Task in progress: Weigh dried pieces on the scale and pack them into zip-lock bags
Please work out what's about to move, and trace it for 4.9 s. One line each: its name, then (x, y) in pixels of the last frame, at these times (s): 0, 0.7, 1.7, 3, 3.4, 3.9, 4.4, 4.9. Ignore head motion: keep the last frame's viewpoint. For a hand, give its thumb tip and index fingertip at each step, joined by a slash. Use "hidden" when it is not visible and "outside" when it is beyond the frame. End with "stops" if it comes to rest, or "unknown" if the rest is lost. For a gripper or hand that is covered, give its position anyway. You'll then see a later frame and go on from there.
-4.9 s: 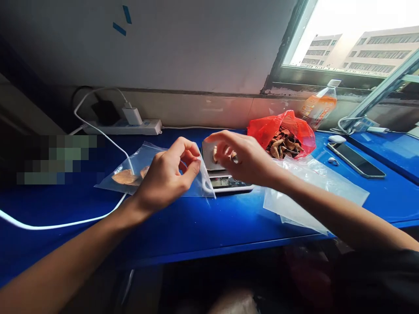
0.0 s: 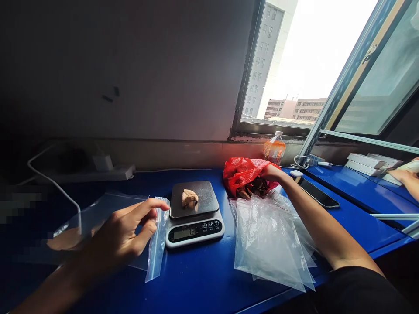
clear zip-lock bag: (147, 237) (146, 242) (150, 244) (151, 243) (151, 243) (151, 245) (151, 237) (146, 230)
left hand: (154, 217)/(165, 213) (155, 221)/(169, 216) (159, 222)/(167, 217) (160, 222)/(169, 217) (160, 222)/(169, 218) (159, 223)/(171, 218) (154, 219)/(166, 212) (147, 211)/(156, 203)

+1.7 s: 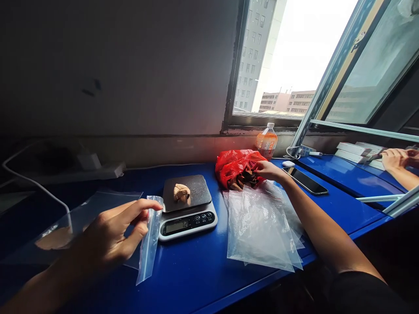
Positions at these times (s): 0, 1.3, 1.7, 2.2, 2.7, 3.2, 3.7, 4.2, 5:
clear zip-lock bag: (139, 239) (141, 238) (141, 239) (141, 240) (141, 233) (135, 226) (137, 232) stops
small brown dried peel piece: hidden hidden hidden hidden (258, 166) (259, 159) (251, 164) (253, 163) (252, 159)
left hand: (147, 217)/(157, 212) (149, 217)/(159, 212) (149, 217)/(159, 213) (148, 219)/(160, 213) (143, 215)/(156, 207) (135, 207)/(145, 199) (141, 212)/(151, 206) (141, 212)/(152, 207) (141, 215)/(152, 210)
right hand: (255, 175)/(255, 175) (256, 171)/(252, 169) (256, 166)/(254, 163) (255, 168)/(252, 168) (256, 166)/(260, 170) (259, 160)/(262, 161) (254, 165)/(254, 165) (255, 165)/(251, 161) (250, 166)/(247, 163)

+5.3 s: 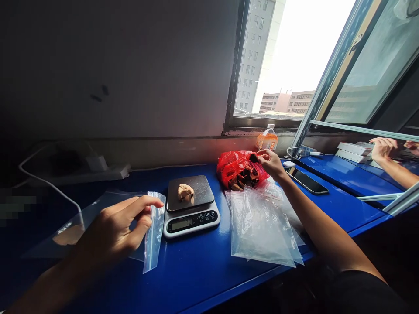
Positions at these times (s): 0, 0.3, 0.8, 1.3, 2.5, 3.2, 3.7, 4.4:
clear zip-lock bag: (146, 231) (146, 231) (147, 236) (147, 222) (146, 217) (157, 258) (155, 275) (130, 242)
small brown dried peel piece: (253, 158) (244, 158) (198, 189) stops
left hand: (150, 212)/(159, 209) (152, 210)/(163, 207) (156, 215)/(166, 209) (151, 205)/(158, 195) (146, 204)/(148, 200) (172, 235)/(171, 213) (170, 249)/(182, 237) (171, 249)/(183, 221)
right hand: (257, 159)/(256, 156) (251, 160)/(247, 155) (204, 178)/(202, 174) (219, 180)/(217, 181) (221, 178)/(218, 180) (183, 250)/(173, 255) (183, 255)/(177, 260) (181, 240)/(179, 236)

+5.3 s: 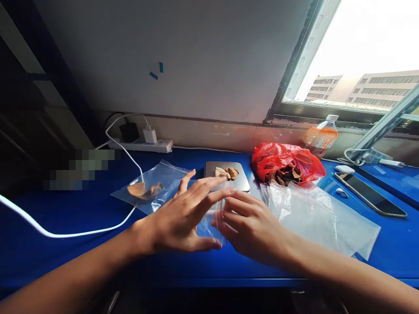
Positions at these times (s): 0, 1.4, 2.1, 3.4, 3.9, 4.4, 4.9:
clear zip-lock bag: (206, 220) (179, 205) (177, 205) (175, 211) (175, 212) (176, 216) (191, 199)
pale tan dried peel piece: (222, 174) (222, 174) (222, 174) (218, 173) (224, 169) (191, 197) (195, 209)
small brown dried peel piece: (232, 173) (233, 174) (236, 173) (226, 171) (232, 168) (212, 183) (181, 207)
left hand: (218, 248)/(234, 193) (205, 208)/(206, 160) (205, 207)/(207, 161) (208, 206)/(209, 162) (209, 205)/(206, 163) (211, 209)/(197, 159) (194, 167)/(186, 144)
right hand: (218, 219)/(220, 226) (236, 171)/(232, 171) (235, 167)/(234, 167) (219, 178)/(220, 167) (228, 171)/(225, 169) (208, 192)/(192, 186) (215, 173)/(218, 179)

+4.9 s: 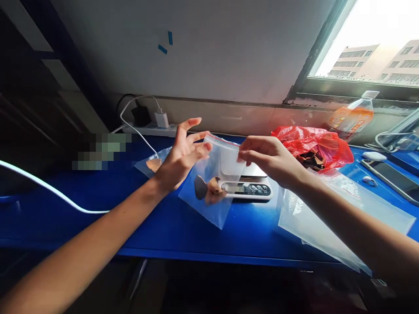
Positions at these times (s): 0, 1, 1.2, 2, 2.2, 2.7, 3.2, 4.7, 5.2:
clear zip-lock bag: (211, 181) (216, 183) (216, 180) (215, 200) (214, 207) (208, 209) (191, 191) (174, 165) (178, 167)
pale tan dried peel piece: (215, 190) (224, 201) (223, 197) (223, 215) (220, 221) (214, 223) (204, 211) (176, 175) (181, 177)
small brown dried peel piece: (201, 188) (206, 205) (205, 201) (203, 216) (200, 219) (194, 220) (183, 209) (160, 176) hidden
left hand: (214, 148)/(202, 124) (207, 148)/(204, 152) (204, 145)/(202, 148) (213, 152)/(208, 158) (218, 156)/(212, 157) (220, 152)/(215, 158) (205, 138)/(201, 144) (181, 141)/(170, 121) (186, 144)/(183, 129)
right hand: (236, 154)/(238, 161) (262, 154)/(268, 142) (262, 159)/(268, 144) (233, 153)/(225, 132) (218, 158)/(209, 141) (222, 157)/(214, 145) (230, 160)/(221, 158) unknown

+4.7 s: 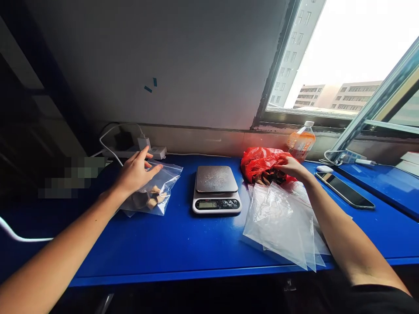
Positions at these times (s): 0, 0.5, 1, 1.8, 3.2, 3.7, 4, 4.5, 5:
dark curled dried peel piece: hidden hidden (286, 157) (288, 196) (283, 195) (280, 194) (281, 189) (220, 165) (212, 171)
left hand: (162, 165)/(153, 148) (166, 168)/(164, 154) (164, 167)/(161, 153) (170, 171)/(172, 161) (173, 173)/(175, 167) (174, 175)/(175, 168) (174, 175)/(175, 168) (217, 170)/(213, 164) (215, 175)/(208, 167)

